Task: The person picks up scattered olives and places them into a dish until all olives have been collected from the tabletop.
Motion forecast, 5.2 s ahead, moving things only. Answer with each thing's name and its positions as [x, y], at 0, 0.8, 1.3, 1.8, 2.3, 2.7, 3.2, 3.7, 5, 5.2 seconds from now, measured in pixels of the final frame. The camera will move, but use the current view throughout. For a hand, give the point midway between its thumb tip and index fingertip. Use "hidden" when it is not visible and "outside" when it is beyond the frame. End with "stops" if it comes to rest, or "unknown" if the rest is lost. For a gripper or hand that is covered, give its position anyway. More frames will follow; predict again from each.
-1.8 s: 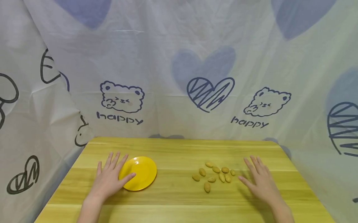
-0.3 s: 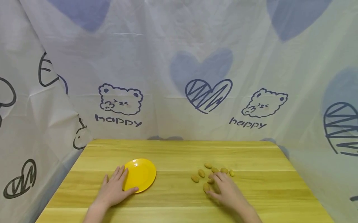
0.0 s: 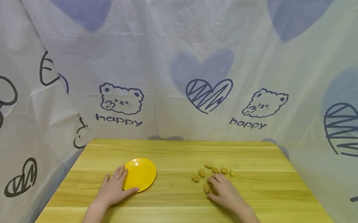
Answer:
yellow-brown olive: [206, 188] [206, 188] [206, 188] [200, 183] [191, 180] [183, 179] [168, 181] [157, 179] [138, 171] [137, 170]
right hand: [204, 184] [203, 185] [202, 184] [197, 180] [189, 177] [180, 175] [166, 178] [156, 176] [139, 168] [138, 166]

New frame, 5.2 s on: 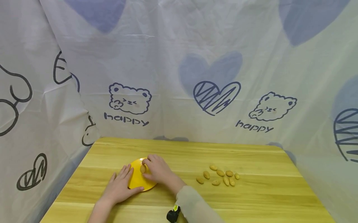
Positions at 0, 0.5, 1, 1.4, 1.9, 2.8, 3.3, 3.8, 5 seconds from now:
right hand: [144, 166] [141, 163] [141, 164] [139, 163] [139, 163] [147, 160] [154, 162] [161, 163] [186, 169]

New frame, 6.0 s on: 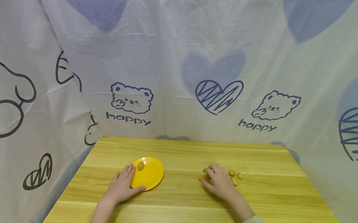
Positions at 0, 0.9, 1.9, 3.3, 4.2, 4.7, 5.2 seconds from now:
yellow-brown olive: [202, 180] [202, 180] [193, 174] [165, 173] [150, 172] [147, 169] [149, 166]
right hand: [200, 174] [200, 177] [190, 171] [165, 170] [151, 169] [148, 167] [149, 163]

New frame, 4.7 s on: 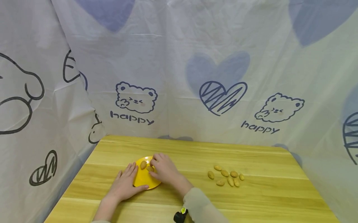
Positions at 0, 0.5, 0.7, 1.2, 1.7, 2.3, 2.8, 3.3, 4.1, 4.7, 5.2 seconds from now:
right hand: [151, 166] [152, 162] [152, 161] [152, 160] [151, 159] [151, 159] [155, 157] [163, 158] [182, 157] [194, 157] [202, 161]

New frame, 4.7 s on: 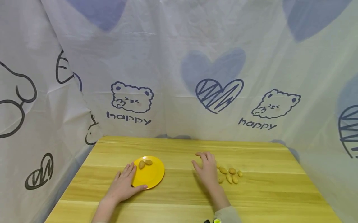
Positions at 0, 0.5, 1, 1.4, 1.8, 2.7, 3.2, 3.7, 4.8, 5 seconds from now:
yellow-brown olive: hidden hidden hidden [209, 172] [210, 172] [205, 170] [196, 168] [188, 168] [170, 165] [166, 164]
right hand: [192, 156] [200, 159] [205, 164] [206, 168] [206, 170] [201, 167] [193, 165] [186, 165] [169, 163] [166, 162]

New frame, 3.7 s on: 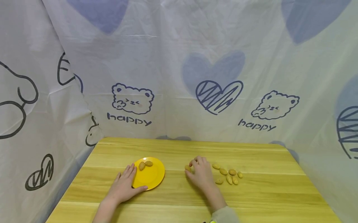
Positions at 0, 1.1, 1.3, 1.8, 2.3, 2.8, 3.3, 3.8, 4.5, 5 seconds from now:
yellow-brown olive: [188, 168] [171, 166] [166, 165] [158, 165] [152, 167] [149, 168] stops
right hand: [186, 166] [170, 164] [166, 163] [158, 163] [152, 165] [150, 165] [149, 165] [148, 164] [151, 163] [161, 163]

